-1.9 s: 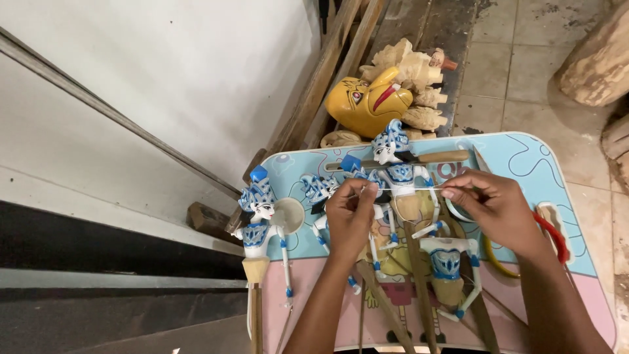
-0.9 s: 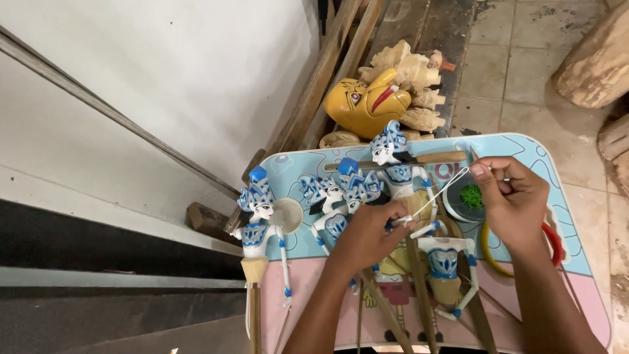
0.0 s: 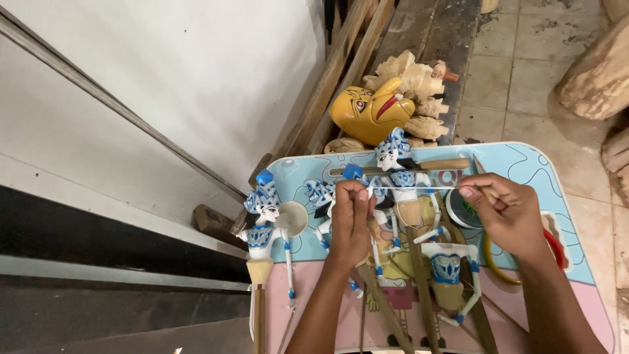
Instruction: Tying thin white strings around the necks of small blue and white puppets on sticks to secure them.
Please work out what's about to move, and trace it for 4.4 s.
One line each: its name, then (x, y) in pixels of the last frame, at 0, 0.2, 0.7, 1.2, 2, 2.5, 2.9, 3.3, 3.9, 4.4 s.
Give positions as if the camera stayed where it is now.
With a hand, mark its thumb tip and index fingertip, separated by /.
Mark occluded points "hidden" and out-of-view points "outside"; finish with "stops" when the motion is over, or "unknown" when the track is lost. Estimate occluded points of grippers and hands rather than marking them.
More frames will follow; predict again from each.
thin white string: (413, 188) (401, 193) (410, 217) (410, 215) (415, 213) (413, 207) (417, 208) (411, 214) (428, 219) (437, 218)
white and blue jointed puppet arm: (370, 192) (380, 199) (405, 215) (405, 214) (410, 212) (398, 207) (388, 205) (381, 203) (408, 213) (401, 210)
left hand: (362, 193)/(366, 196) (377, 203)/(379, 205) (397, 216)/(402, 215) (392, 212)/(398, 215) (398, 214)/(403, 216) (387, 207)/(392, 210) (396, 206)/(401, 200) (387, 202)/(395, 198) (406, 213)/(412, 200) (399, 205)/(404, 194)
right hand: (466, 192)/(458, 185) (432, 207)/(428, 184) (420, 216)/(410, 215) (418, 216)/(408, 220) (420, 215)/(418, 207) (421, 207)/(412, 205) (420, 219)/(413, 213) (417, 238)/(411, 236) (417, 219)/(415, 209) (435, 224)/(426, 194)

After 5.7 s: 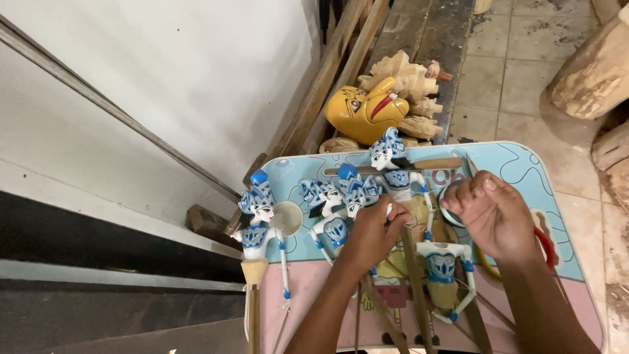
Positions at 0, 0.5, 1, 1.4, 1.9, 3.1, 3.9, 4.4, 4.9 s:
thin white string: (429, 220) (431, 219) (432, 216) (414, 222) (412, 217) stops
white and blue jointed puppet arm: (388, 211) (396, 214) (399, 217) (376, 209) (365, 207) (407, 210) stops
left hand: (410, 216)/(389, 220) (412, 222)/(400, 222) (411, 226)/(400, 223) (420, 223)/(385, 223) (411, 216)/(374, 224) (407, 214)/(418, 225) (409, 214)/(426, 213) (408, 216)/(423, 199) (414, 217)/(418, 194)
right hand: (487, 181)/(477, 200) (468, 191)/(468, 176) (467, 190)/(464, 183) (418, 216)/(415, 219) (415, 213)/(408, 220) (416, 208)/(413, 202) (418, 206)/(414, 202) (419, 207)/(414, 204) (419, 205)/(416, 199)

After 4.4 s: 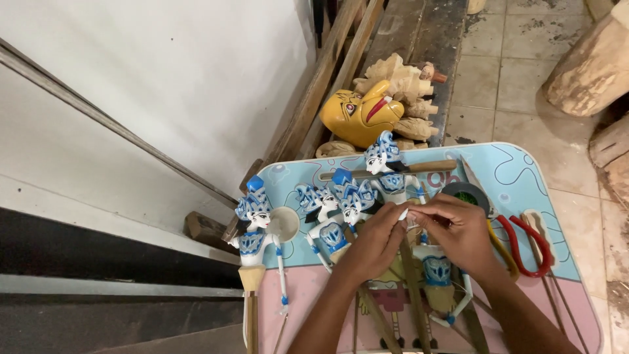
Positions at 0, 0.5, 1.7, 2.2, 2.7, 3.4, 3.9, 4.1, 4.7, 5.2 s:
thin white string: (409, 215) (406, 216) (385, 218) (382, 215) (388, 210) (395, 215) (393, 215) (395, 216) (397, 215) (402, 207)
white and blue jointed puppet arm: (403, 215) (403, 217) (395, 235) (424, 231) (420, 221) (414, 216) (417, 216) (414, 216) (413, 207) (421, 206)
left hand: (401, 220)/(416, 203) (407, 221)/(411, 198) (352, 200)/(354, 199) (296, 198)/(296, 197) (358, 202)/(360, 206) (410, 228)/(409, 219) (401, 231)/(398, 232) (402, 234)/(400, 232) (403, 224)/(400, 227) (393, 210)/(397, 210)
right hand: (412, 211)/(407, 207) (412, 208)/(409, 203) (404, 219)/(398, 220) (423, 210)/(415, 232) (420, 209)/(411, 209) (414, 224)/(416, 206) (417, 223)/(425, 194) (415, 223)/(419, 196) (410, 215)/(409, 199) (420, 204)/(410, 190)

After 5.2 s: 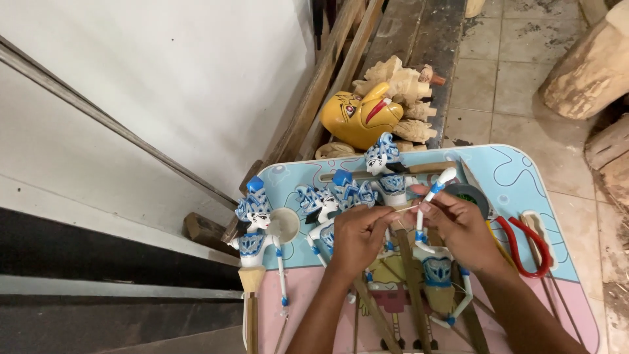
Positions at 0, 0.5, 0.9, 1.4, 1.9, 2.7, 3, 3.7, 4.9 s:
thin white string: (404, 208) (394, 213) (398, 220) (389, 202) (425, 223) (403, 229) (408, 238) (406, 235) (409, 226)
white and blue jointed puppet arm: (423, 207) (408, 216) (400, 225) (408, 211) (415, 207) (405, 214) (408, 215) (405, 214) (403, 207)
left hand: (394, 211)/(398, 211) (377, 202)/(382, 204) (384, 210)/(390, 209) (404, 222)/(372, 188) (396, 210)/(403, 197) (405, 218)/(406, 214) (408, 221)/(408, 216) (403, 218)/(406, 216) (400, 213)/(410, 218)
right hand: (421, 206)/(412, 191) (416, 222)/(415, 195) (405, 227)/(387, 216) (415, 215)/(408, 211) (422, 211)/(415, 210) (414, 214)/(407, 214) (417, 213)/(411, 218) (415, 215)/(407, 215) (411, 211)/(404, 208)

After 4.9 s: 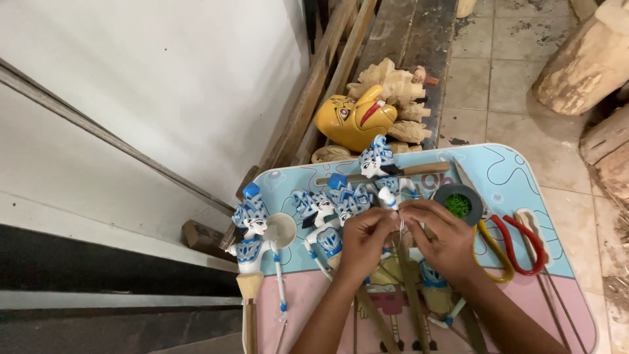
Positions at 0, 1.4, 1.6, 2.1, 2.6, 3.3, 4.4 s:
thin white string: (401, 226) (391, 242) (389, 244) (397, 233) (393, 226) (395, 217) (397, 214)
left hand: (392, 214)/(402, 218) (390, 212)/(393, 212) (384, 210)/(388, 210) (392, 214)/(391, 214) stops
right hand: (402, 211)/(396, 208) (399, 227)/(399, 231) (406, 227)/(400, 230) (402, 215)/(397, 217) (401, 212)/(396, 211) (404, 214)/(394, 209) (401, 215)/(399, 212)

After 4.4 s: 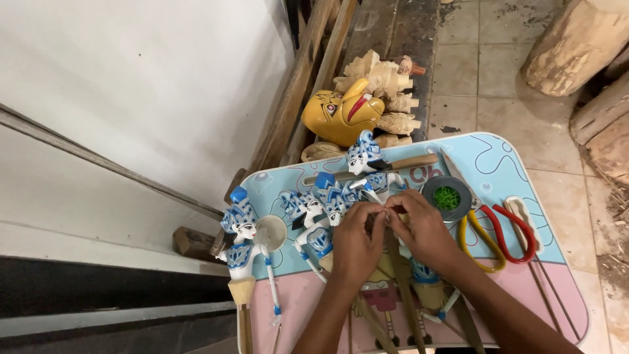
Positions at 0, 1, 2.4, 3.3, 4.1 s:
white and blue jointed puppet arm: (377, 201) (383, 210) (384, 214) (383, 217) (379, 217)
right hand: (390, 212)/(387, 209) (389, 208)/(384, 207) (387, 210)/(381, 211) (388, 210)/(381, 209) (381, 218)/(375, 217)

